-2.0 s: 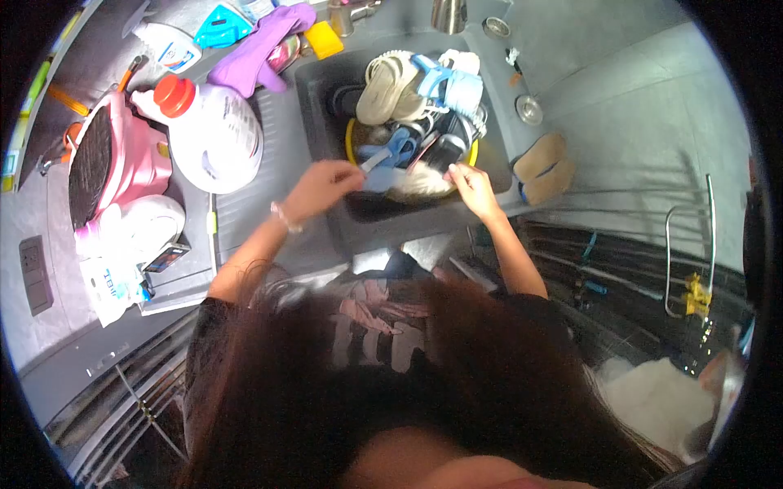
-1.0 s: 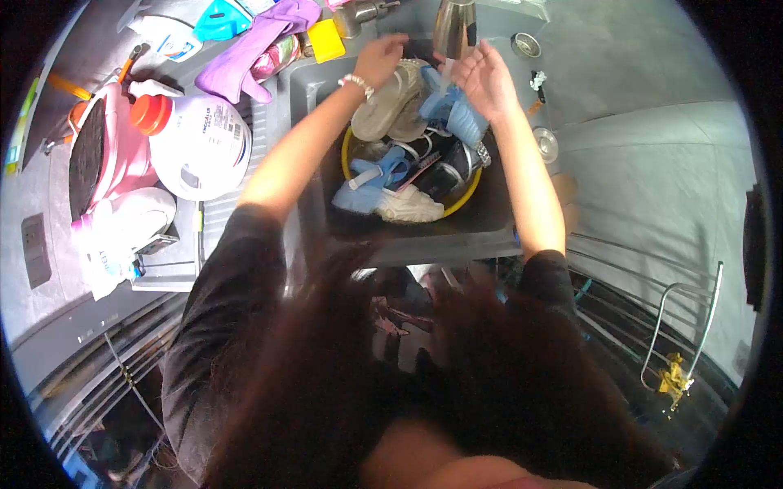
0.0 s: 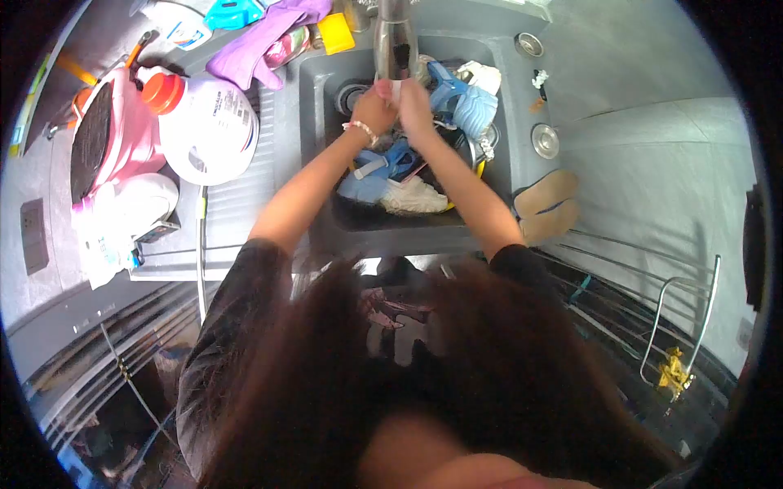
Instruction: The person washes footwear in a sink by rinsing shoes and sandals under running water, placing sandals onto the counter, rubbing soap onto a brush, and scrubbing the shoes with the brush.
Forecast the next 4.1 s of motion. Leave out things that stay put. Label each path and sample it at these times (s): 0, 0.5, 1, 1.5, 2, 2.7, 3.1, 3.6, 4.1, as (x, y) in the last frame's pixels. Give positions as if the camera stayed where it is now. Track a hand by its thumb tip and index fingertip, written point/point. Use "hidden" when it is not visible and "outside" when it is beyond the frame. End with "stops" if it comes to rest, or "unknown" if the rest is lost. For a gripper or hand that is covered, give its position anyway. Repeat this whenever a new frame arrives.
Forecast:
beige strappy sandal: (389, 105) (396, 96) (404, 106) (405, 109) (400, 111) (408, 89) (382, 78) (399, 75) (352, 83)
left hand: (402, 105)/(398, 87) (391, 124)/(381, 96) (402, 152)/(374, 118) (406, 150)/(373, 116) (406, 156)/(386, 124) (404, 138)/(393, 120) (385, 113)/(375, 93) (412, 100)/(406, 71) (349, 115)/(355, 75)
right hand: (403, 77)/(388, 75) (394, 120)/(400, 100) (386, 119)/(392, 113) (388, 99)/(394, 101) (414, 91)/(402, 87) (395, 82)/(381, 77) (411, 115)/(406, 108) (442, 177)/(428, 172) (478, 180)/(471, 176)

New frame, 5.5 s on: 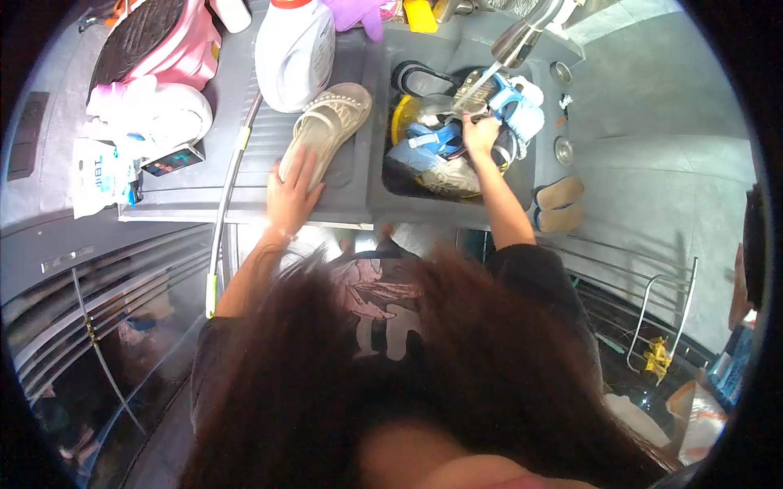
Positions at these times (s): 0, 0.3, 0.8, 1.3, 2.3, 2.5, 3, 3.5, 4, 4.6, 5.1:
beige strappy sandal: (324, 134) (328, 134) (325, 138) (325, 138) (325, 138) (325, 138) (325, 138) (325, 138) (325, 138) (298, 129) (271, 117)
beige strappy sandal: (465, 98) (461, 96) (457, 86) (460, 73) (482, 92) (476, 80) (460, 108) (458, 117) (450, 113) (396, 109) (320, 117)
white detergent jug with red cap: (295, 53) (295, 53) (295, 53) (295, 53) (295, 53) (295, 53) (290, 44) (240, 32) (223, 28) stops
left hand: (320, 186)/(316, 154) (329, 186)/(322, 153) (429, 148)/(400, 116) (461, 55)/(486, 73) (479, 109)/(465, 73) (396, 107)/(386, 89) (298, 58)/(271, 44) (241, 29)/(216, 34) (229, 26)/(207, 29) (317, 134)/(319, 101) (301, 121)/(301, 88)
right hand: (463, 114)/(484, 115) (468, 91)/(484, 107) (469, 105)/(482, 105) (457, 127)/(484, 85) (502, 141)/(490, 112) (485, 117)/(487, 89) (465, 112)/(465, 102) (462, 123)/(464, 111) (449, 125)/(455, 110) (375, 147)/(389, 117) (318, 167)/(332, 127)

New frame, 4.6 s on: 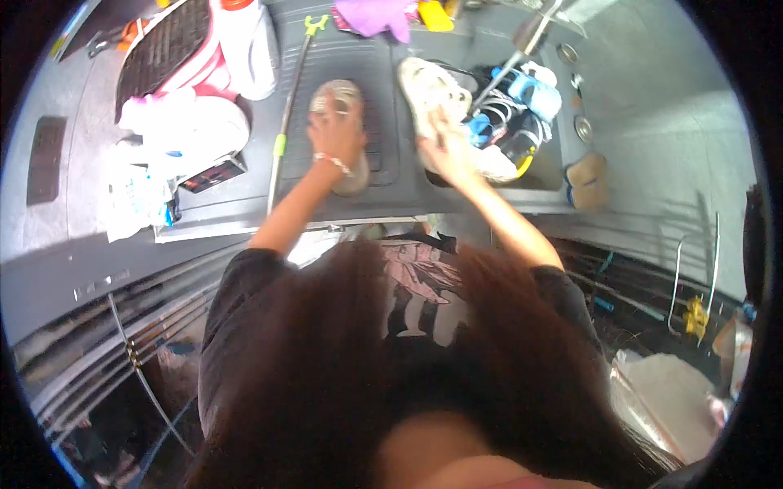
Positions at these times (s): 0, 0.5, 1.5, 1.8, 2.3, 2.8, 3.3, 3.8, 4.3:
beige strappy sandal: (340, 132) (312, 123) stops
beige strappy sandal: (433, 104) (365, 119) (377, 107) stops
blue and cream sandal: (483, 149) (483, 149) (475, 148) (462, 155) (479, 141) (495, 100) (506, 94) (494, 101) (491, 100)
blue and cream sandal: (532, 90) (532, 90) (532, 90) (532, 90) (533, 86) (537, 88) (546, 93) (530, 114) (533, 121)
left hand: (362, 135)/(360, 102) (344, 124)/(341, 92) (469, 145)/(461, 129) (469, 150)/(442, 118) (478, 140)/(469, 122) (507, 109)/(488, 97) (518, 108)/(507, 74) (522, 97)/(482, 88) (515, 90)/(487, 75)
right hand: (423, 140)/(431, 111) (370, 165)/(378, 125) (503, 155)/(504, 148) (496, 162)/(499, 150) (533, 113)/(536, 95) (555, 117)/(557, 88) (561, 116)/(576, 91) (537, 130)/(563, 118) (552, 141)/(554, 131)

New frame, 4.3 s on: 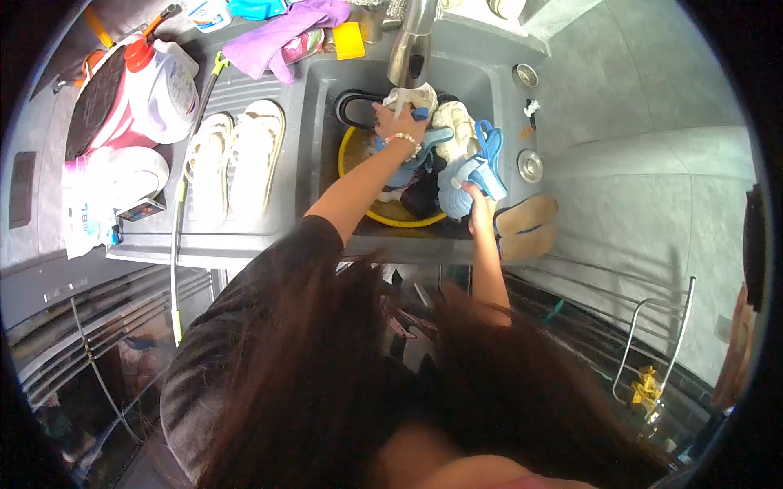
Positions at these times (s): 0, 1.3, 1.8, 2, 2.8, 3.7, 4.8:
blue and cream sandal: (410, 134) (389, 137) (369, 125) (370, 120) (190, 147) (185, 145) (195, 157)
blue and cream sandal: (465, 156) (439, 154) (409, 151) (422, 141) (356, 153) (242, 137) (258, 144)
left hand: (433, 124)/(404, 105) (390, 102)/(406, 105) (365, 116)/(378, 112) (375, 107)/(374, 110) (165, 139)/(171, 141) (218, 182)/(212, 149) (239, 172)/(245, 142)
right hand: (467, 186)/(477, 173) (429, 194)/(460, 161) (415, 187)/(423, 151) (426, 182)/(439, 146) (346, 210)/(376, 165) (226, 220)/(253, 155) (411, 133)/(400, 124)

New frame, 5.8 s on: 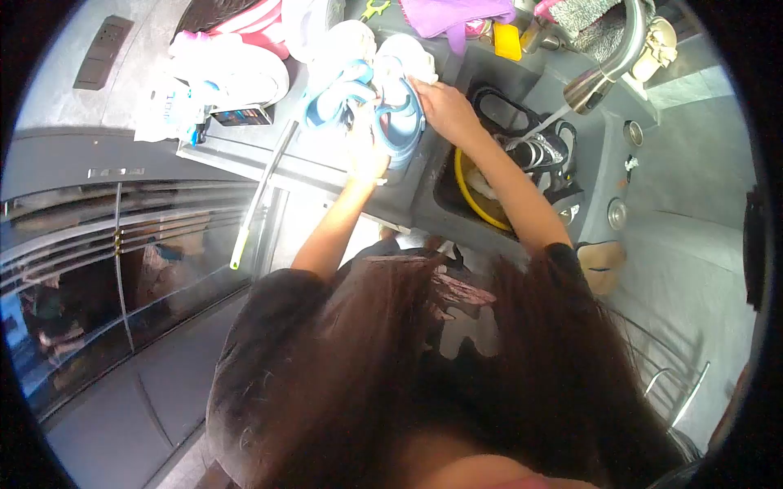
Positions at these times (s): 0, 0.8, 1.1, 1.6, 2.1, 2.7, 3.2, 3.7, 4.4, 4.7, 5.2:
blue and cream sandal: (400, 98) (400, 107) (416, 115) (498, 116) (525, 136) (530, 140) (526, 145) (521, 143) (528, 147) (535, 150) (536, 158)
pink scrub brush: (422, 88) (410, 115) (424, 129) (546, 149) (553, 156) (528, 128) (538, 141) (531, 152) (522, 186) (565, 165) (545, 117)
left hand: (388, 118)/(380, 102) (391, 174)/(380, 149) (404, 187)/(395, 170) (476, 158)/(474, 123) (506, 175)/(514, 160) (500, 172)/(517, 163) (509, 166)/(515, 144) (521, 118)/(508, 120) (524, 148)/(509, 136) (537, 178)/(521, 144) (534, 189)/(521, 142)
right hand: (419, 93)/(409, 79) (431, 122)/(423, 113) (443, 137)/(435, 127) (547, 167)/(553, 150) (554, 169)/(556, 154) (532, 153)/(530, 143) (543, 149)/(538, 136) (543, 172)/(542, 158) (528, 191)/(526, 187) (573, 175)/(570, 160) (557, 135)/(552, 127)

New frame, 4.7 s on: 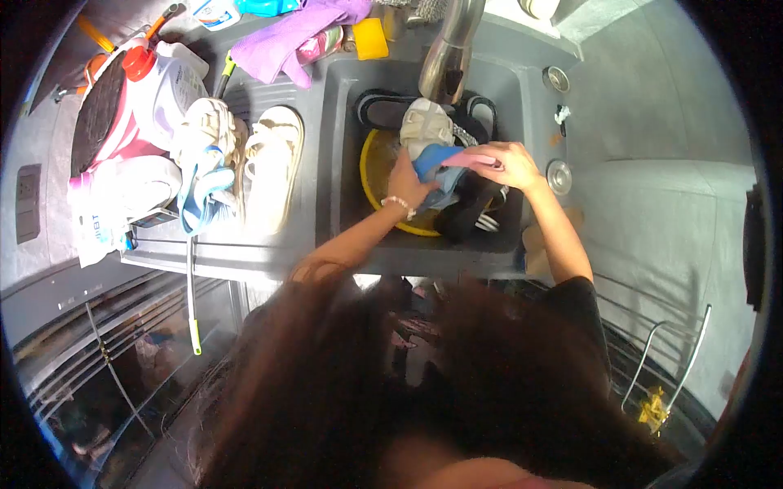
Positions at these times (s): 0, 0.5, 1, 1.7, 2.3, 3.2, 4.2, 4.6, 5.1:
blue and cream sandal: (432, 152) (437, 159) (440, 161) (433, 154) (440, 155) (441, 157) (438, 151) (425, 145) (418, 139)
pink scrub brush: (466, 160) (431, 111) (416, 135) (421, 108) (417, 125) (417, 147) (453, 106) (453, 113) (467, 139)
left hand: (443, 182)/(416, 151) (446, 192)/(414, 149) (444, 188)/(410, 147) (444, 188)/(409, 139) (445, 178)/(421, 137) (441, 177)/(437, 158) (439, 184)/(424, 160) (424, 179)/(409, 139) (417, 178)/(403, 133)
right hand: (479, 168)/(470, 152) (450, 126)/(445, 118) (446, 146)/(438, 139) (440, 125)/(442, 124) (441, 137)/(442, 132) (430, 152)/(432, 147) (466, 119)/(460, 100) (462, 134)/(459, 114) (460, 155)/(468, 137)

